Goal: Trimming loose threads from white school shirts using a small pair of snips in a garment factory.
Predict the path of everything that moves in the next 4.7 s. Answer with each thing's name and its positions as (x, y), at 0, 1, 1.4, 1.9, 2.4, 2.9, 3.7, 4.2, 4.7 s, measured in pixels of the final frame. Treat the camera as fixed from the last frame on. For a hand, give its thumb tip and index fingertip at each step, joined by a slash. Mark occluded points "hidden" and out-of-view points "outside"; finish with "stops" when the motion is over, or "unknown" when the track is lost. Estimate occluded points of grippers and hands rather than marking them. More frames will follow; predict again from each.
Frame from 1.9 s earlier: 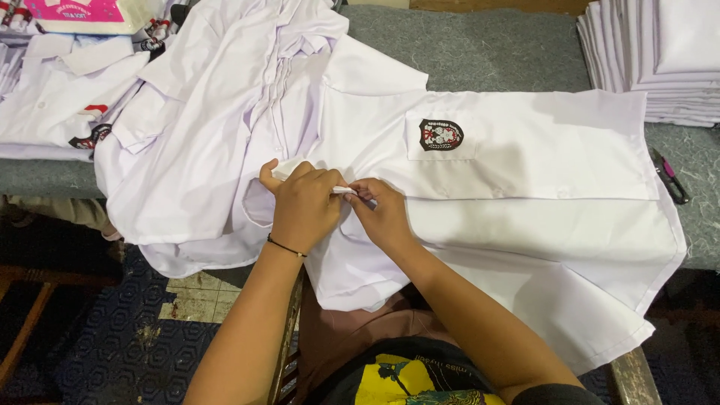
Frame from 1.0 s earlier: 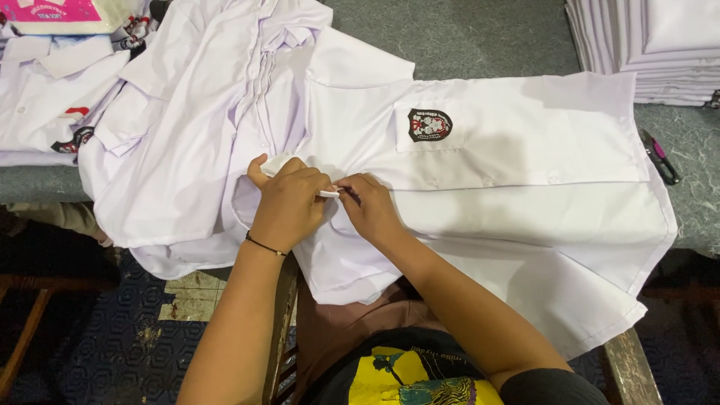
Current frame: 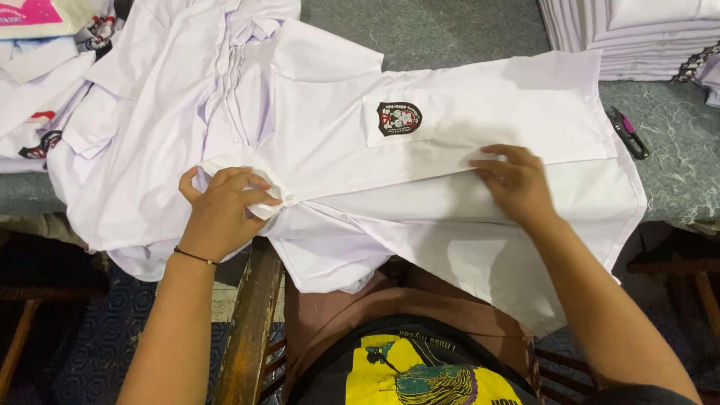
white school shirt with pocket badge: (430, 182) (430, 190) (427, 192) (427, 189) (426, 187) (431, 180) (425, 125) (430, 129) (422, 143)
left hand: (268, 213)/(273, 207) (246, 219)/(228, 237) (227, 207)/(216, 203) (214, 204)/(188, 169) (238, 124)/(230, 122) (268, 95)/(262, 100) (283, 63)/(265, 17) (331, 181)/(335, 159) (318, 195)/(312, 168)
right hand: (476, 170)/(472, 166) (590, 164)/(595, 150) (604, 159)/(605, 149) (608, 132)/(619, 125) (587, 90)/(600, 82) (617, 57)/(613, 61) (578, 29)/outside (587, 237)/(557, 197) (615, 246)/(565, 219)

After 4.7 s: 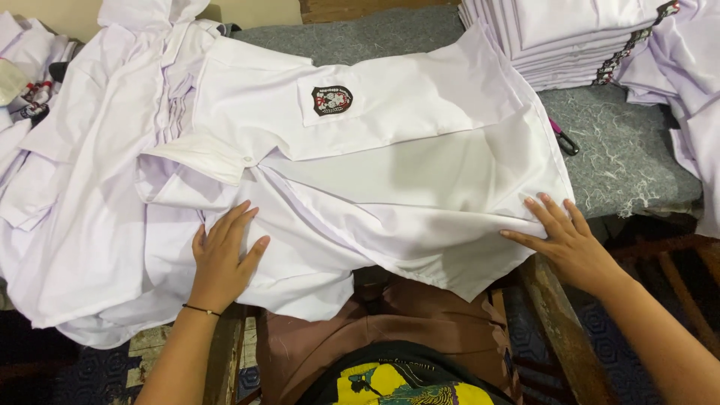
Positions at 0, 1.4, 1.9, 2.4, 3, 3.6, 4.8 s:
white school shirt with pocket badge: (362, 174) (363, 168) (363, 166) (361, 164) (361, 160) (360, 158) (368, 160)
left hand: (264, 240)/(257, 213) (261, 241)/(258, 214) (257, 245)/(262, 217) (311, 196)/(300, 177) (312, 198)/(298, 174) (305, 199)/(292, 172) (295, 196)/(263, 161)
right hand: (559, 249)/(506, 231) (572, 134)/(588, 169) (554, 134)/(572, 133) (451, 145)/(444, 133) (445, 139)/(446, 134) (407, 138)/(406, 130) (534, 101)/(543, 105)

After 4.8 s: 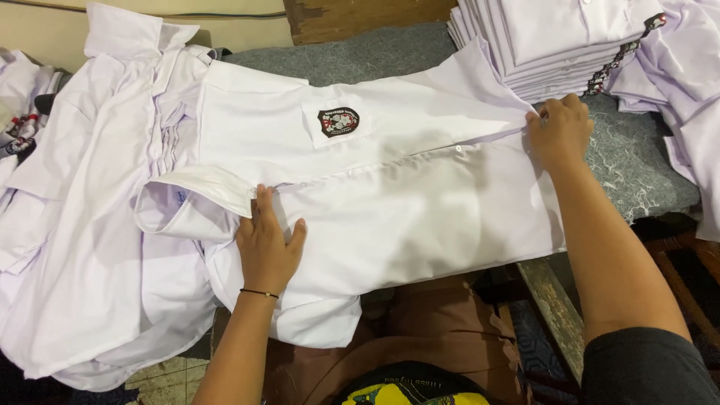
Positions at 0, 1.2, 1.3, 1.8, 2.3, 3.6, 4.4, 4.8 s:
left hand: (299, 223)/(264, 189) (253, 217)/(220, 187) (265, 216)/(236, 181) (283, 197)/(282, 185) (297, 183)/(288, 179) (292, 183)/(287, 173) stops
right hand: (531, 114)/(539, 117) (456, 141)/(460, 128) (426, 152)/(425, 142) (303, 174)/(300, 174) (298, 176)/(296, 174) (301, 171)/(291, 167) (300, 125)/(296, 109) (331, 83)/(341, 71)

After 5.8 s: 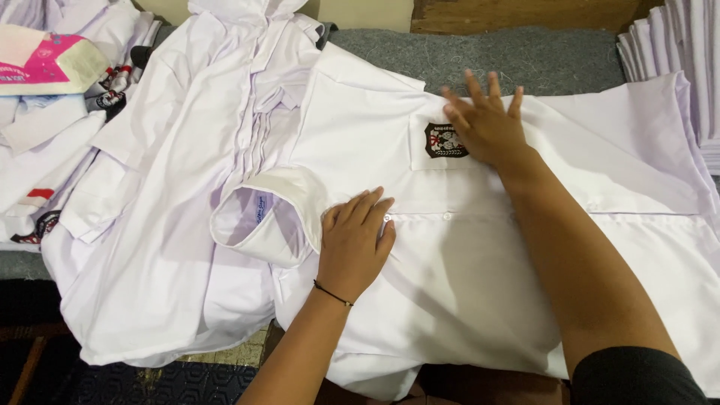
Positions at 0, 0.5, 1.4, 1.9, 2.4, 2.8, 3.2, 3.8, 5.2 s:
left hand: (387, 222)/(391, 204) (389, 221)/(393, 203) (391, 220)/(394, 200) (391, 220)/(395, 199) (388, 228)/(387, 185) (375, 228)/(373, 178) (373, 216)/(387, 204) (379, 213)/(387, 203) (387, 210)/(387, 209)
right hand: (448, 109)/(442, 89) (442, 119)/(432, 100) (428, 110)/(427, 107) (477, 69)/(478, 69) (477, 76)/(486, 63) (403, 199)/(399, 194) (397, 224)/(395, 215) (407, 207)/(404, 206) (449, 198)/(447, 191)

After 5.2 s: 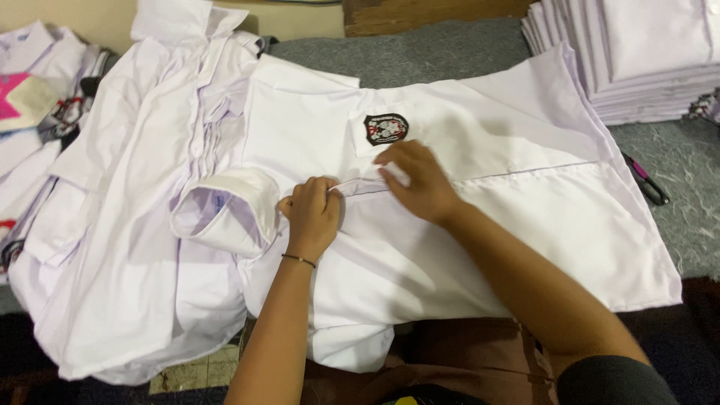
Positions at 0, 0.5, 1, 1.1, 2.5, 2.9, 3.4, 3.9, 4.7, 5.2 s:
black and pink thread snips: (645, 179) (646, 178) (688, 162) (679, 157) (370, 162) (363, 184) (361, 185) (360, 184) (357, 188) (354, 182)
left hand: (335, 192)/(337, 191) (334, 192)/(339, 193) (333, 190)/(339, 192) (333, 189)/(339, 191) (334, 187)/(339, 180) (330, 181)/(328, 175) (330, 180)/(324, 173) (331, 181)/(324, 173) (328, 181)/(316, 171) (328, 179)/(314, 169)
right hand: (384, 171)/(381, 164) (638, 177)/(644, 161) (679, 178)/(676, 179) (669, 173)/(660, 178) (365, 168)/(374, 181) (362, 187)/(377, 200) (359, 188)/(372, 204) (357, 186)/(370, 203) (357, 192)/(367, 202) (351, 187)/(362, 207)

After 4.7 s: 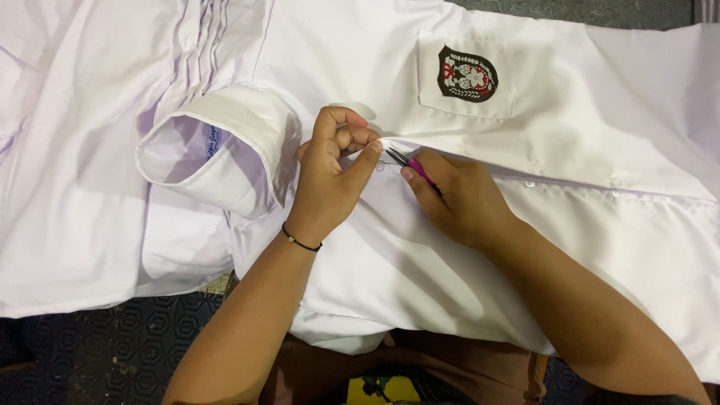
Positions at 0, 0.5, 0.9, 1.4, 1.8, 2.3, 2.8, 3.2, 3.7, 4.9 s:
white school shirt with pocket badge: (489, 180) (487, 180) (486, 178) (489, 179) (488, 180) (489, 182) (491, 184) (501, 181) (504, 182) (494, 185)
black and pink thread snips: (414, 168) (416, 161) (413, 156) (416, 170) (426, 163) (448, 160) (419, 167) (423, 169) (425, 162) (439, 154)
left hand: (376, 147)/(363, 128) (378, 145)/(362, 126) (379, 143)/(361, 122) (383, 147)/(366, 126) (385, 149)/(368, 128) (385, 145)/(368, 133) (389, 153)/(372, 139) (390, 152)/(380, 137) (404, 162)/(416, 148) (401, 152)/(393, 154)
right hand: (410, 170)/(419, 186) (408, 164)/(413, 196) (410, 160)/(404, 188) (420, 144)/(404, 188) (427, 138)/(417, 178) (413, 165)/(418, 148) (407, 156)/(405, 149) (417, 157)/(418, 158) (425, 153)/(425, 154) (424, 147)/(418, 138)

